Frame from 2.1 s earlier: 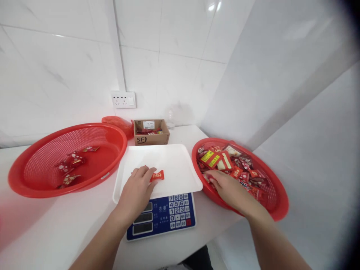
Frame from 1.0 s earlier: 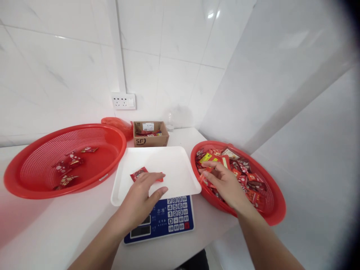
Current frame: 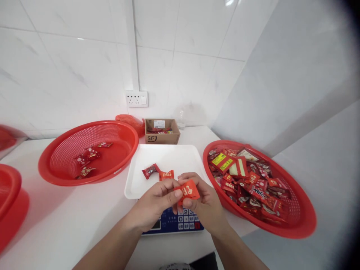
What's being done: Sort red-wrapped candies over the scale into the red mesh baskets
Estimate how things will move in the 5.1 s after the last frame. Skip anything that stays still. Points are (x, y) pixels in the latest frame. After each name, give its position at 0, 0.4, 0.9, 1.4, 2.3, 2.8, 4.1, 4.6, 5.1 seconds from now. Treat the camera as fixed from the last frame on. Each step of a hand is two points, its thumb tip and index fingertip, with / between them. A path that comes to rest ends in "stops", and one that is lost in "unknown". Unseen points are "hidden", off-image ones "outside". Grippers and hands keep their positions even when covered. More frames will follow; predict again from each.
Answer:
orange-red candy with pale lettering: (166, 175) (166, 175) (166, 175) (167, 176) (168, 183) (164, 181) stops
orange-red candy with pale lettering: (188, 191) (186, 190) (185, 188) (182, 183) (176, 168) stops
red candy with gold lettering: hidden hidden hidden hidden hidden hidden hidden (180, 185) (185, 195)
small red candy with white print: hidden hidden hidden hidden hidden hidden hidden (198, 186) (197, 198)
left hand: (184, 189)/(186, 196) (183, 188)/(180, 199) (180, 183)/(176, 196) (169, 177)/(170, 178) (166, 184)/(170, 187) (169, 179)/(169, 175) (172, 181)/(174, 177) (178, 181)/(177, 196) (179, 185)/(183, 200)
right hand: (184, 201)/(180, 188) (188, 200)/(180, 185) (187, 194)/(178, 182) (190, 179)/(186, 178) (179, 181)/(173, 171) (223, 174)/(216, 170) (223, 167)/(219, 162) (187, 189)/(185, 180) (179, 204)/(176, 185)

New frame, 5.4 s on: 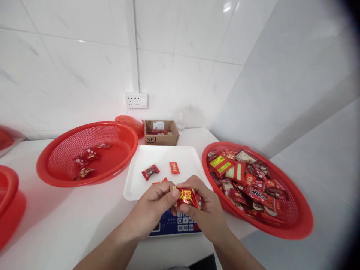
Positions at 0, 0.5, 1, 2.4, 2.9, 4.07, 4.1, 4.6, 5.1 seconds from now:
red candy with gold lettering: (186, 197) (187, 196) (183, 188) (175, 183) stops
small red candy with white print: (199, 200) (202, 198) hidden (190, 181) (184, 191) (162, 172) stops
left hand: (180, 189)/(180, 205) (180, 187)/(179, 204) (175, 187)/(176, 198) (170, 183)/(172, 172) (183, 190)/(182, 201) (161, 173)/(163, 169) (161, 172)/(163, 169) (166, 179)/(168, 175) (168, 181)/(170, 176)
right hand: (181, 207)/(177, 189) (196, 204)/(183, 185) (193, 185)/(195, 199) (182, 182)/(181, 170) (179, 202)/(176, 179) (212, 182)/(209, 175) (213, 183)/(210, 175) (223, 189)/(211, 182) (214, 182)/(210, 179)

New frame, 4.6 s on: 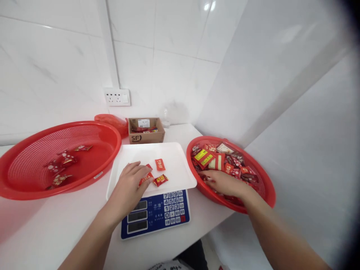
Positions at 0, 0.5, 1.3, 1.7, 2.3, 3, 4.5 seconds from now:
orange-red candy with pale lettering: hidden hidden (194, 171) (161, 193) (161, 202) (165, 190) (165, 170)
left hand: (150, 177)/(153, 173) (152, 179)/(155, 173) (162, 186)/(165, 181) (161, 186)/(161, 193) (163, 192)/(161, 202) (157, 183)/(158, 187) (152, 188)/(153, 177)
right hand: (205, 180)/(195, 175) (198, 175)/(194, 172) (189, 174)/(192, 167) (160, 205)/(160, 182) (160, 209)/(163, 193) (170, 190)/(169, 184) (160, 180)/(157, 172)

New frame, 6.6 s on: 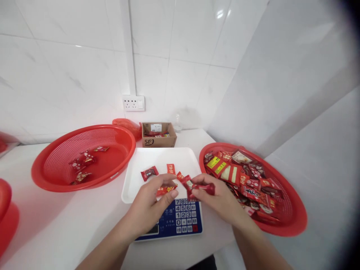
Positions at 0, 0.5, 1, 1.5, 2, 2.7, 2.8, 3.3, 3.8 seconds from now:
red candy with white lettering: (190, 186) (176, 193) (179, 190) (183, 200) (183, 200) (159, 170) stops
maroon candy with a white picture: (207, 189) (194, 196) (180, 174) (182, 181) (184, 180) (187, 179) (187, 178) (179, 189) (181, 190)
left hand: (174, 189)/(176, 179) (172, 185)/(169, 190) (172, 184)/(167, 191) (178, 191)/(172, 198) (177, 191)/(171, 200) (155, 171)/(158, 170) (157, 172)/(160, 169) (174, 183)/(170, 190) (177, 186)/(179, 193)
right hand: (192, 188)/(191, 183) (177, 195)/(175, 192) (174, 206)/(173, 180) (173, 206)/(172, 192) (178, 211)/(176, 192) (187, 181)/(184, 169) (186, 181)/(186, 171) (170, 199)/(172, 178) (175, 200)/(176, 188)

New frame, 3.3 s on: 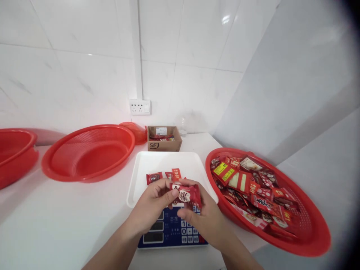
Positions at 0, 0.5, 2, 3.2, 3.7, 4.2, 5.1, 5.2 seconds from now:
maroon candy with a white picture: (186, 195) (188, 197) (182, 193) (181, 196) (178, 198) (189, 191) (186, 190) (186, 190)
left hand: (181, 189)/(177, 196) (184, 192)/(186, 200) (177, 194)/(182, 180) (183, 205)/(185, 184) (185, 205)/(187, 190) (165, 181)/(167, 172) (168, 197)/(174, 189) (170, 200)/(177, 190)
right hand: (177, 206)/(179, 184) (183, 207)/(183, 194) (200, 205)/(191, 200) (185, 206)/(188, 185) (192, 201)/(189, 200) (194, 189)/(192, 194) (189, 183)/(184, 177) (190, 182)/(184, 176)

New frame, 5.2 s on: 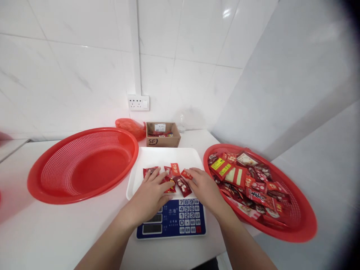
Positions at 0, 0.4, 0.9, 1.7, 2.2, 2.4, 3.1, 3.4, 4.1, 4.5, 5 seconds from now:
dark red candy with a black picture: (150, 170) (151, 169) (153, 169) (226, 190) (227, 190) (230, 191) (230, 194) stops
red candy with gold lettering: (172, 186) (172, 186) (172, 186) (172, 186) (172, 186) hidden hidden hidden (166, 169) (161, 165) (134, 155)
orange-red candy with pale lettering: (186, 175) (190, 171) (194, 177) hidden hidden hidden hidden hidden hidden hidden hidden
maroon candy with a white picture: (183, 186) (183, 186) (183, 186) (183, 186) (183, 186) (183, 186) (181, 183) (179, 177) (173, 180) stops
left hand: (169, 195)/(176, 185) (160, 182)/(165, 176) (149, 171)/(153, 169) (159, 186)/(162, 192) (179, 184)/(179, 166) (189, 191)/(187, 172) (190, 185)/(181, 161) (189, 180)/(184, 163) (168, 175)/(165, 158) (160, 169)/(163, 158) (137, 157)/(138, 147)
right hand: (188, 177)/(183, 172) (192, 172)/(185, 165) (200, 175)/(192, 170) (216, 187)/(213, 179) (219, 187)/(216, 180) (220, 188)/(217, 181) (219, 192)/(216, 183) stops

